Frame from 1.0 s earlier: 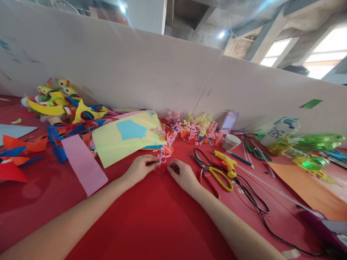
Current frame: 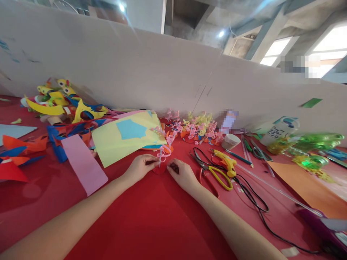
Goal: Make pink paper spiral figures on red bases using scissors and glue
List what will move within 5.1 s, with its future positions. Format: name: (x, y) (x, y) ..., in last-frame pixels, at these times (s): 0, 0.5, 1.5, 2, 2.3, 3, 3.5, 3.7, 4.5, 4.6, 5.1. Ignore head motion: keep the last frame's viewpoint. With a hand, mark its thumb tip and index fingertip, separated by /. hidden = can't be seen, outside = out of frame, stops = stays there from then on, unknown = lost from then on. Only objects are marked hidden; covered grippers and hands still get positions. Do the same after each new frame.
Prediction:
right hand: (169, 168)/(167, 169) (169, 168)/(167, 169) (169, 168)/(167, 169) (169, 168)/(167, 169) (169, 168)/(167, 169) (168, 169)/(167, 170) (168, 169)/(167, 170) (168, 169)/(166, 170) (165, 165)/(164, 164) (164, 163)/(162, 163) (161, 162)/(161, 162)

